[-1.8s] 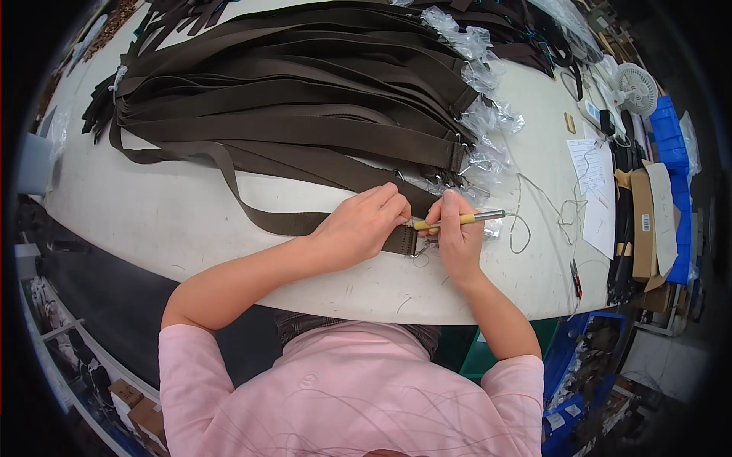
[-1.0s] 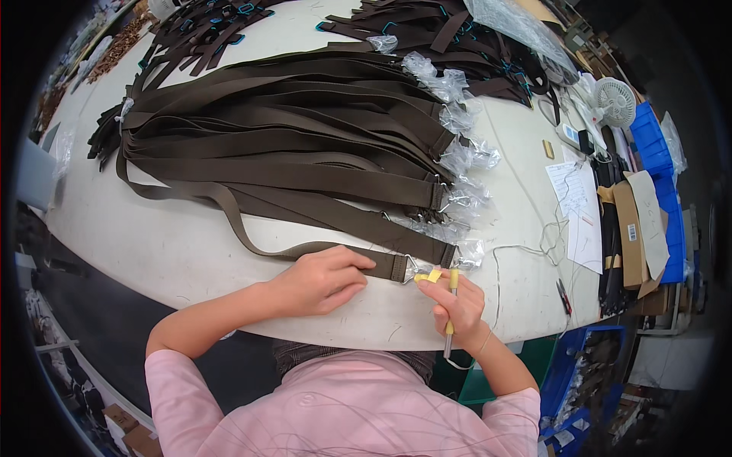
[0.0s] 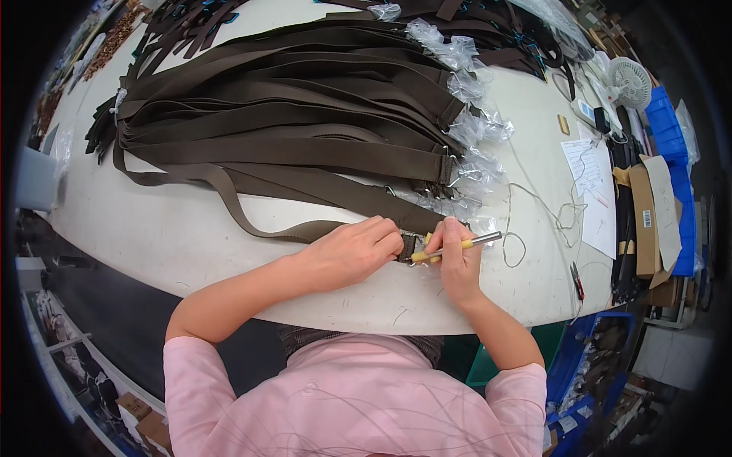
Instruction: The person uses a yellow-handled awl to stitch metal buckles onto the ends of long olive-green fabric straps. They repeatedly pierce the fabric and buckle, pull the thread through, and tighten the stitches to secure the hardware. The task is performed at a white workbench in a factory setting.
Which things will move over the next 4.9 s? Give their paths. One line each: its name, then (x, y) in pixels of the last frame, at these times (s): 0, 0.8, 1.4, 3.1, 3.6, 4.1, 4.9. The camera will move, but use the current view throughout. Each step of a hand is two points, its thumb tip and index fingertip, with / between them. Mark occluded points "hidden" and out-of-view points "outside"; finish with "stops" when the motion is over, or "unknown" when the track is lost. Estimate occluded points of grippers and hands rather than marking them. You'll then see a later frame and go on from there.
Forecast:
left hand: (388, 261)/(388, 251) (385, 255)/(388, 251) (384, 253)/(388, 249) (401, 240)/(398, 238) (402, 239)/(399, 236) (376, 264)/(394, 239) (378, 264)/(395, 236)

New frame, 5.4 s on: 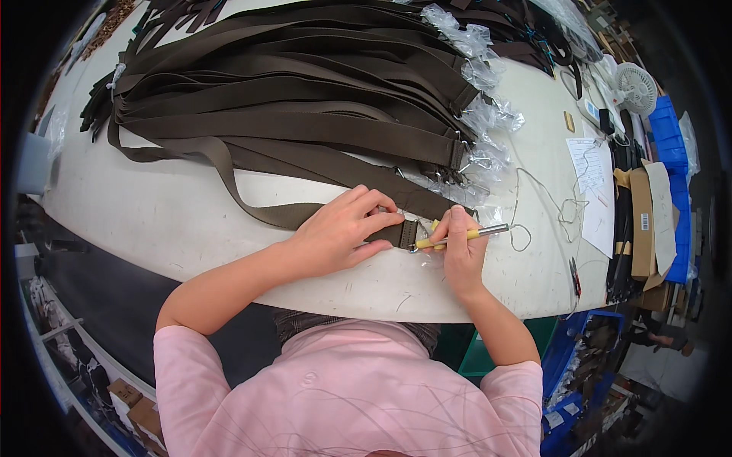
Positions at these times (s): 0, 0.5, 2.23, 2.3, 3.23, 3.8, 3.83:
yellow-handled corded awl tool: (462, 236) (470, 225) (456, 223) (457, 223) (503, 235) (477, 261) (474, 259)
olive-green strap with metal buckle: (224, 166) (224, 167) (222, 170) (222, 169) (187, 170) (187, 177) (187, 177)
olive-green strap with metal buckle: (297, 157) (297, 157) (297, 157) (297, 157) (297, 157) (286, 177) (285, 178)
left hand: (382, 248)/(399, 220) (397, 225)/(397, 215) (386, 224)/(392, 218) (385, 224)/(392, 218) (139, 180)/(151, 160) (382, 264)/(391, 236) (376, 262)/(382, 237)
right hand: (458, 208)/(437, 239) (471, 195)/(444, 225) (445, 194)/(425, 218) (445, 194)/(424, 218) (481, 221)/(490, 215) (440, 259)/(458, 254) (439, 256)/(456, 252)

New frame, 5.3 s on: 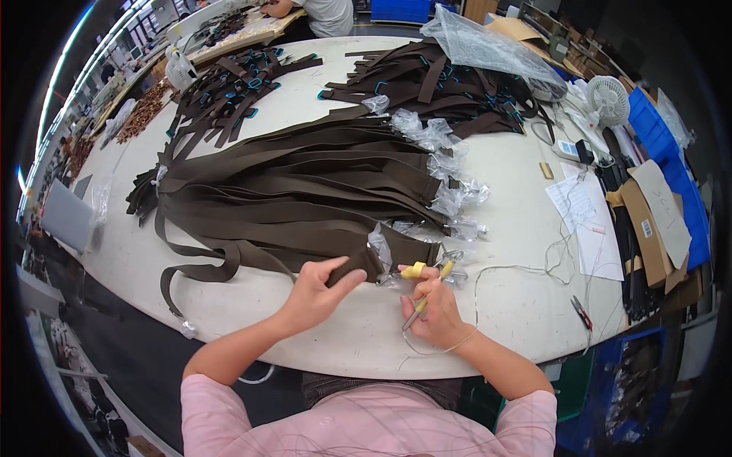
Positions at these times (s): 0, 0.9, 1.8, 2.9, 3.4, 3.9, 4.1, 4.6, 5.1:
yellow-handled corded awl tool: (428, 296) (438, 325) (467, 317) (442, 326) (439, 313) (431, 334) (436, 337) (432, 341) (425, 340)
olive-green strap with metal buckle: (261, 258) (294, 243) (298, 257) (298, 255) (288, 260) (294, 257) stops
left hand: (370, 283)/(375, 280) (370, 318)/(382, 302) (394, 321)/(395, 315) (380, 322)/(397, 300) (383, 330)/(389, 310) (396, 327)/(391, 315) (390, 335)/(387, 326) (399, 334)/(393, 329) (381, 338)/(382, 333)
right hand: (404, 300)/(417, 293) (418, 327)/(430, 327) (449, 329)/(452, 305) (425, 325)/(428, 321) (415, 309)/(428, 312) (410, 326)/(421, 333) (416, 330)/(427, 335) (414, 337)/(420, 339) (416, 344)/(415, 340)

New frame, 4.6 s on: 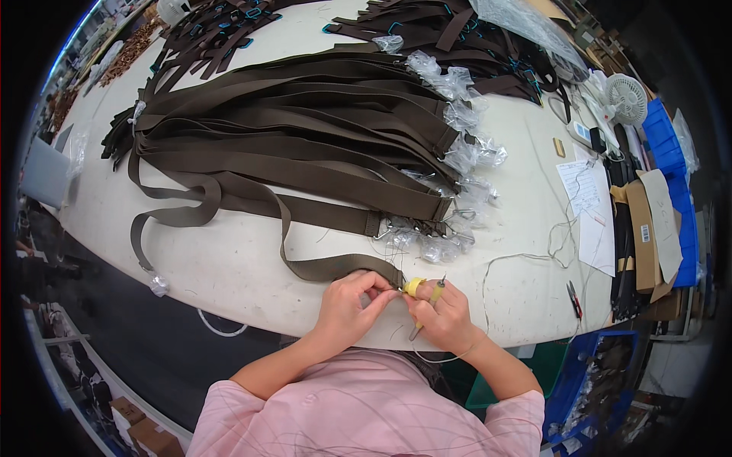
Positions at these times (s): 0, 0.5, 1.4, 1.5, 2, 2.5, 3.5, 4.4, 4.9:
yellow-handled corded awl tool: (428, 310) (420, 307) (417, 303) (419, 302) (421, 302) (429, 291) (448, 265) (445, 267) (479, 259)
left hand: (393, 298)/(386, 292) (373, 302)/(374, 296) (367, 300)/(367, 296) (366, 301)/(366, 297) (366, 295)/(366, 290) (380, 274)/(405, 259) (386, 274)/(396, 265) (387, 272)/(386, 266) (380, 268)/(409, 255)
right hand: (408, 302)/(415, 306) (409, 310)/(410, 306) (405, 304)/(410, 304) (407, 305)/(407, 301) (407, 304)/(406, 299) (410, 290)/(418, 286) (444, 237)/(426, 271) (438, 240)/(423, 273) (488, 229)/(458, 263)

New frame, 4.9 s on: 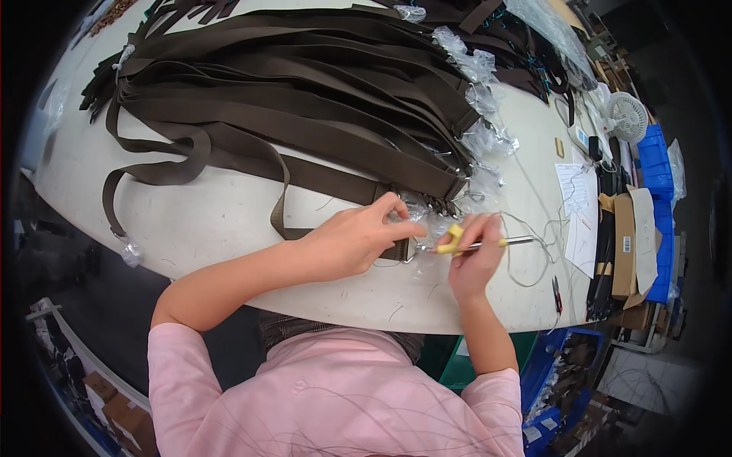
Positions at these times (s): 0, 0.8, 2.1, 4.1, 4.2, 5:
yellow-handled corded awl tool: (486, 244) (449, 250) (459, 242) (448, 240) (448, 240) (452, 271)
olive-green strap with metal buckle: (280, 161) (281, 161) (281, 162) (280, 163) (280, 163) (273, 175)
left hand: (382, 244)/(416, 233) (381, 250)/(395, 243) (394, 229)/(392, 227) (385, 237)/(387, 232) (385, 238)/(387, 232) (355, 280)/(358, 245)
right hand: (498, 216)/(465, 246) (446, 221)/(421, 254) (462, 214)/(436, 241) (444, 212)/(426, 239) (444, 212)/(425, 239) (428, 263)/(432, 257)

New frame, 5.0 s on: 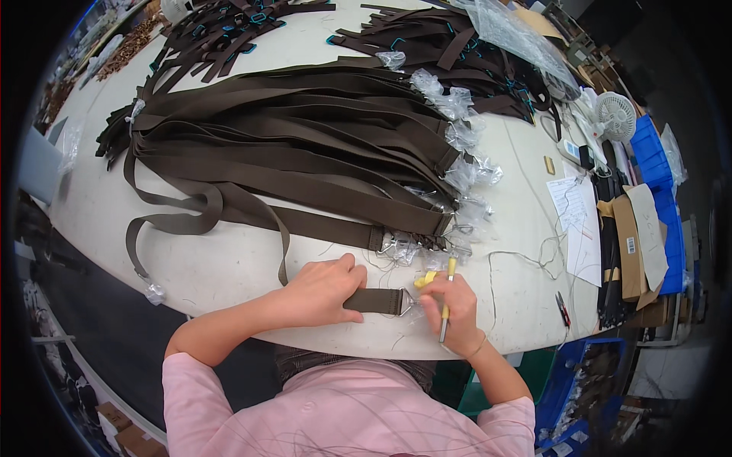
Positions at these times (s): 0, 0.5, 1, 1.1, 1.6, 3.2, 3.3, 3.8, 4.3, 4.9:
yellow-handled corded awl tool: (447, 299) (429, 319) (472, 286) (451, 288) (453, 287) (452, 276) (456, 274) (450, 278) stops
olive-green strap with metal buckle: (279, 224) (303, 209) (305, 211) (306, 212) (305, 214) (313, 201) stops
left hand: (358, 315)/(360, 283) (356, 308)/(380, 297) (388, 290)/(405, 270) (388, 292)/(403, 279) (382, 297)/(400, 289) (371, 300)/(382, 273) (377, 302)/(385, 274) (398, 276)/(390, 275) stops
right hand: (425, 294)/(427, 288) (410, 319)/(417, 316) (481, 261)/(450, 291) (457, 259)/(435, 294) (453, 262)/(433, 292) (459, 248)/(432, 281) (464, 248)/(435, 280) (451, 252)/(430, 281) (444, 252)/(425, 280) (443, 252)/(424, 279)

